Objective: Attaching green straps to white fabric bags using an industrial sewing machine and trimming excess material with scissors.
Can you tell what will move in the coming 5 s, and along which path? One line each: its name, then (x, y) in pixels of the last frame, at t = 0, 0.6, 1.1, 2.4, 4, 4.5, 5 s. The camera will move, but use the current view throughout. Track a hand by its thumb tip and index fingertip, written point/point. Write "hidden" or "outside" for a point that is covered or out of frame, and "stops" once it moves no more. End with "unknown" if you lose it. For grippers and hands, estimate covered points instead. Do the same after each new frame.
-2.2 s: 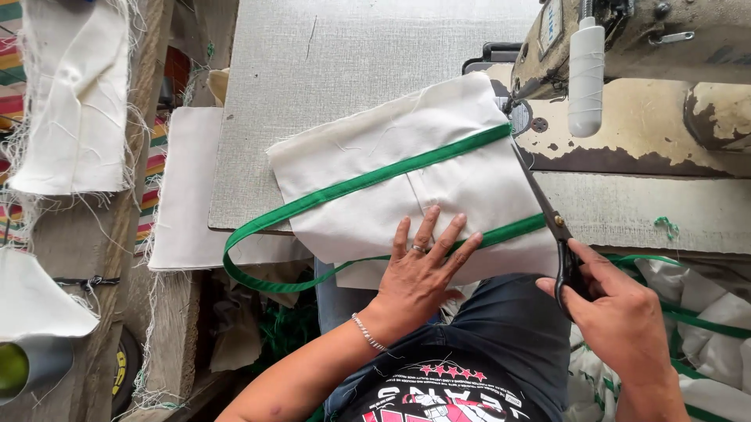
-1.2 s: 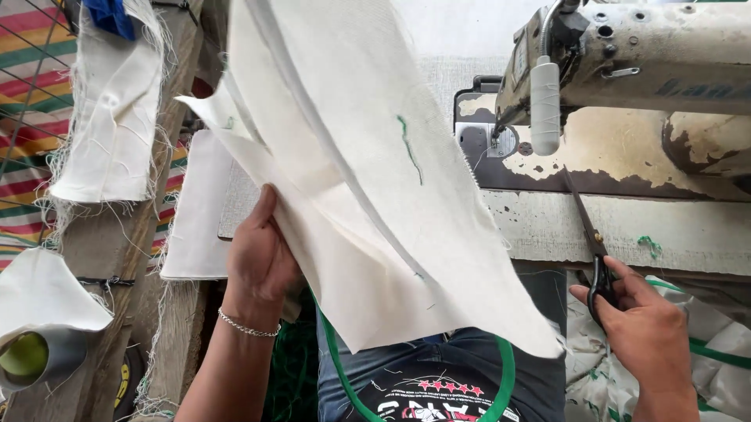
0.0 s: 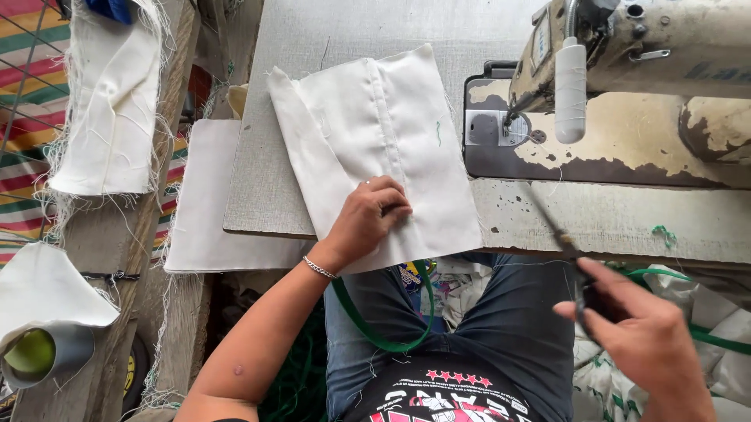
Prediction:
white bag with green straps: (375, 158) (383, 160) (385, 162) (383, 171) (364, 202) (379, 264) (377, 262)
black-handled scissors: (566, 243) (503, 267) (494, 268) (484, 258) hidden hidden hidden
left hand: (410, 210)/(406, 211) (410, 220)/(406, 222) (403, 213)/(399, 223) (301, 245)/(273, 252) (309, 279)/(304, 254) (254, 336)/(274, 306) (265, 349)/(274, 322)
right hand: (567, 317)/(584, 262) (520, 330)/(527, 277) (512, 330)/(519, 277) (498, 318)/(506, 264) unknown

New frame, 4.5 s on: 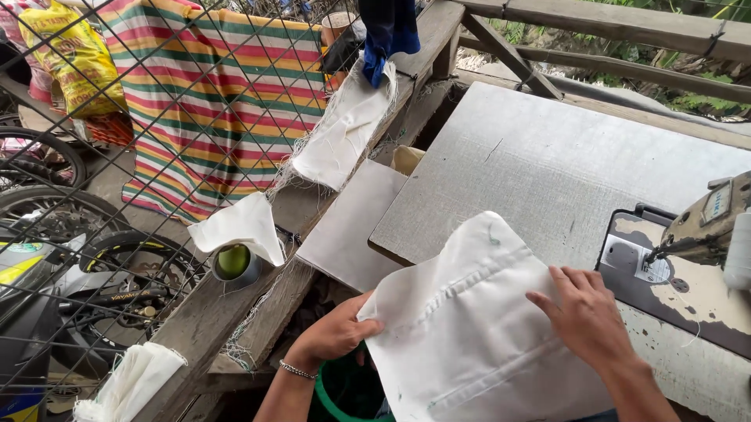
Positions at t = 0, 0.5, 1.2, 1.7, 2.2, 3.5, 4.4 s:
white bag with green straps: (481, 328) (478, 326) (551, 394) outside hidden hidden hidden
left hand: (382, 326)/(400, 314) (378, 344)/(390, 327) (400, 379)/(408, 365) outside (559, 376)/(554, 373) (422, 335)/(423, 320) (413, 289)/(408, 290)
right hand: (532, 299)/(552, 270) (520, 279)/(543, 272) outside/(660, 414) unknown

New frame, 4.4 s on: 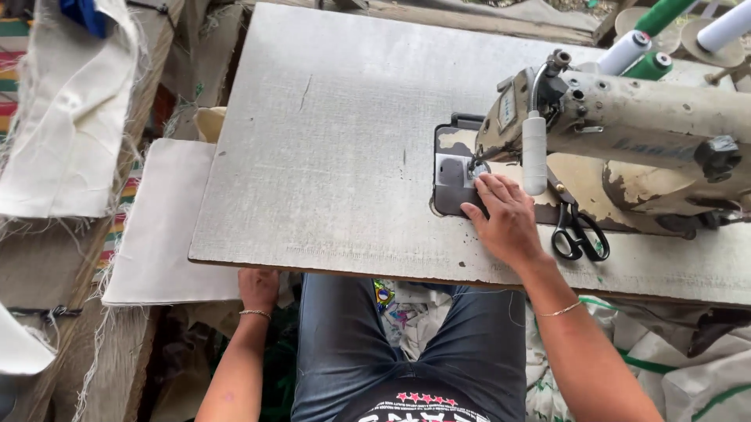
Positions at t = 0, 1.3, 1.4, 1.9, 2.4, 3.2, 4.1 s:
large white fabric panel: (158, 229) (163, 238) (160, 252) outside outside (334, 215) (423, 256)
left hand: (276, 273)/(272, 277) (238, 270)/(218, 259) (223, 290)/(216, 297) outside (296, 323)/(291, 317) (325, 144)/(325, 122) (409, 226)/(400, 193)

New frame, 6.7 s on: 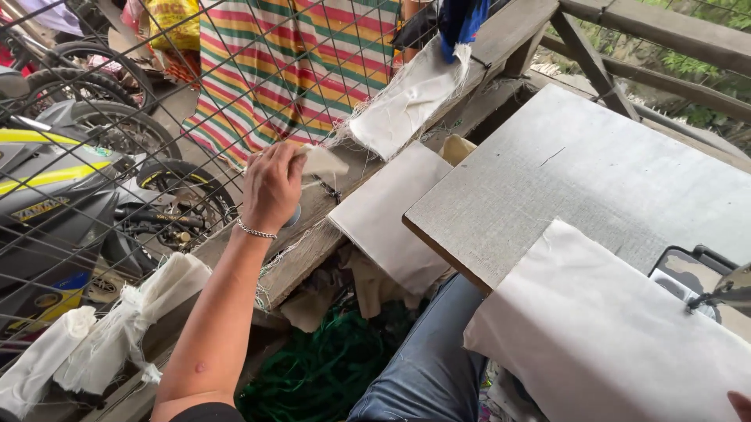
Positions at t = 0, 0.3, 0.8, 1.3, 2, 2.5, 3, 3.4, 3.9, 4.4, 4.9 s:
small white fabric pocket piece: (319, 162) (418, 243) (531, 412) (612, 394) (594, 378) (584, 379) (575, 360) (557, 358) (540, 360) (542, 369) outside
left hand: (307, 156)/(302, 158) (416, 235)/(417, 234) (557, 404)/(527, 371) (544, 344)/(520, 333) (450, 278)/(447, 290) (525, 341)/(528, 287) (530, 350)/(519, 354) (516, 343)/(494, 339) (520, 327)/(507, 334) (519, 326)/(510, 332) outside

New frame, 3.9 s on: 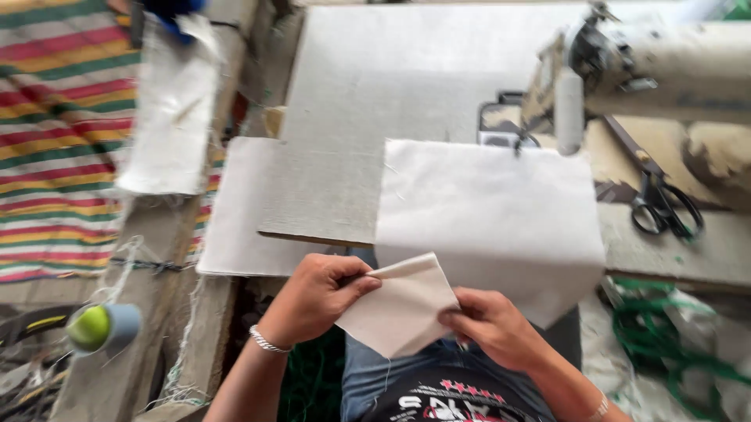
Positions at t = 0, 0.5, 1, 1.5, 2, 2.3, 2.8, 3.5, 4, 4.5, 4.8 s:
small white fabric pocket piece: (401, 305) (418, 303) (452, 338) (487, 346) (494, 342) (509, 326) (493, 197) (492, 188) (495, 189) (495, 187) (498, 193)
left hand: (378, 282)/(374, 294) (378, 281)/(376, 291) (423, 391)/(421, 377) (457, 322)/(444, 322) (483, 333)/(463, 329) (477, 304)/(468, 298) (468, 151)/(468, 148) (512, 208)/(513, 173) (515, 212)/(517, 173) (512, 214)/(516, 175) (511, 217)/(515, 179)
right hand: (442, 317)/(451, 326) (470, 303)/(463, 291) (491, 314)/(482, 312) (518, 337)/(492, 341) (517, 349)/(509, 347) (534, 314)/(533, 318) (531, 164)/(542, 164) (544, 163)/(549, 160) (517, 159)/(530, 151) (580, 163)/(590, 147) (525, 201)/(539, 176)

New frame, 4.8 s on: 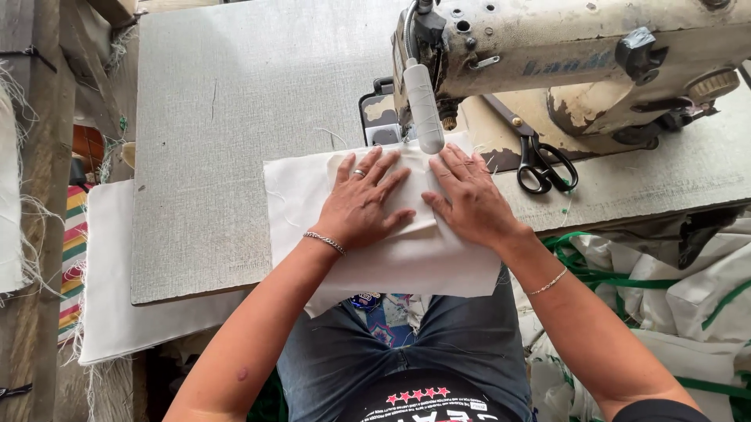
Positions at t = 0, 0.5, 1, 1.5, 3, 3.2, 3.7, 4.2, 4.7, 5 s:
small white fabric pocket piece: (393, 191) (391, 186) (392, 185) (395, 186) (374, 188) stops
left hand: (410, 213)/(405, 172) (403, 205)/(400, 163) (404, 204)/(401, 162) (404, 205)/(403, 163) (242, 181)/(218, 155) (238, 165)/(215, 141) (353, 200)/(345, 163) stops
right hand: (420, 194)/(428, 163) (418, 198)/(416, 170) (419, 196)/(417, 170) (421, 196)/(420, 170) (438, 225)/(415, 213) (434, 221)/(417, 212) (431, 218)/(422, 216) stops

